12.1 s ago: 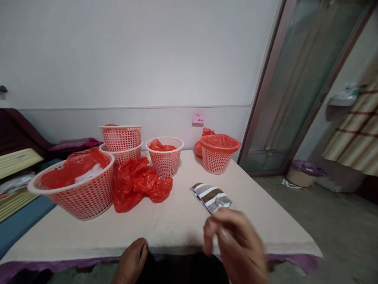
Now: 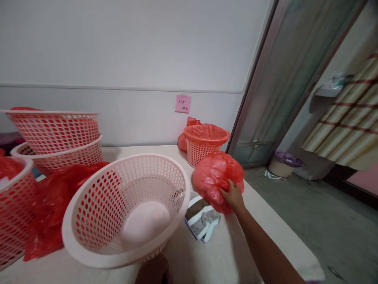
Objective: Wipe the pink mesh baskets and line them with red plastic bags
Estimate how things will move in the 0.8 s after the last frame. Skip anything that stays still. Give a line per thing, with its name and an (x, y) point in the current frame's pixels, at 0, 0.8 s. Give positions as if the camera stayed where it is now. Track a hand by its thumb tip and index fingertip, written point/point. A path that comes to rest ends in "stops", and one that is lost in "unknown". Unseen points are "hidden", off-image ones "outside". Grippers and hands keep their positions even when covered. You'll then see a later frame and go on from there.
right hand: (220, 187)/(229, 179) (239, 213)/(242, 204)

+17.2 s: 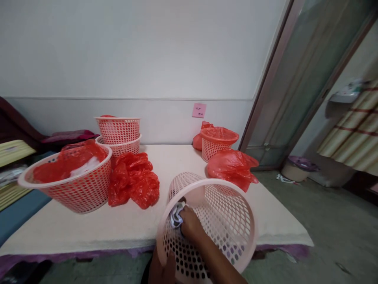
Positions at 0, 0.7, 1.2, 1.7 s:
striped cleaning cloth: (177, 214) (175, 231) (193, 206) (176, 216)
left hand: (170, 248)/(168, 238) (168, 212)/(172, 203) (168, 230)/(174, 215) (164, 230)/(167, 223)
right hand: (181, 221)/(178, 218) (181, 242)/(174, 238) (195, 188)/(192, 186) (172, 212)/(174, 209)

